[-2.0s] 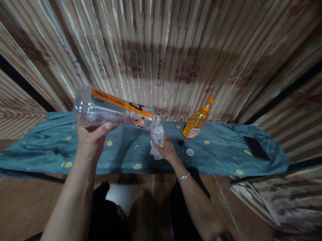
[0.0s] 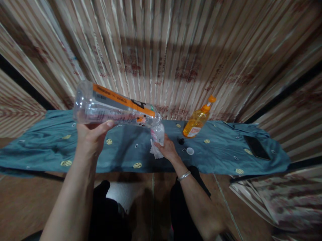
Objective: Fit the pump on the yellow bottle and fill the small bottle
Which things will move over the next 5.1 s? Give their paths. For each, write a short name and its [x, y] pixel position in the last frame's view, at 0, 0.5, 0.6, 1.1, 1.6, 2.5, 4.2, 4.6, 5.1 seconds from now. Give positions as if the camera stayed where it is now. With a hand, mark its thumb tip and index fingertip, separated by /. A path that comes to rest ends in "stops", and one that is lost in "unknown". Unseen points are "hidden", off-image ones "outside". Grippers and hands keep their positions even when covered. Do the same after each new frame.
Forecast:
large clear plastic bottle with orange label: [116, 108] [116, 107] [116, 107] [116, 107] [116, 107] [115, 108] [114, 115] stops
left hand: [117, 121]/[99, 106] [117, 121]/[100, 107] [117, 121]/[99, 107] [116, 121]/[100, 107] [116, 122]/[99, 106] [115, 119]/[95, 100] [113, 121]/[91, 101] [111, 121]/[97, 111] [111, 122]/[96, 111]

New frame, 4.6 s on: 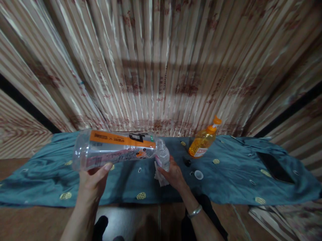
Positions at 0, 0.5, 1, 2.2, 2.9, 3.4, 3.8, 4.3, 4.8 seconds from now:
left hand: [113, 159]/[100, 144] [113, 158]/[99, 144] [114, 157]/[102, 142] [112, 160]/[104, 161] [136, 154]/[127, 155] [136, 152]/[129, 152] [137, 152]/[127, 158] [139, 153]/[129, 159] [138, 153]/[133, 156]
right hand: [159, 168]/[164, 154] [162, 168]/[171, 152] [161, 164]/[173, 139] [143, 159]/[150, 130] [144, 159]/[151, 130] [159, 152]/[173, 126] [160, 166]/[170, 145] [156, 169]/[163, 149] [156, 167]/[164, 152]

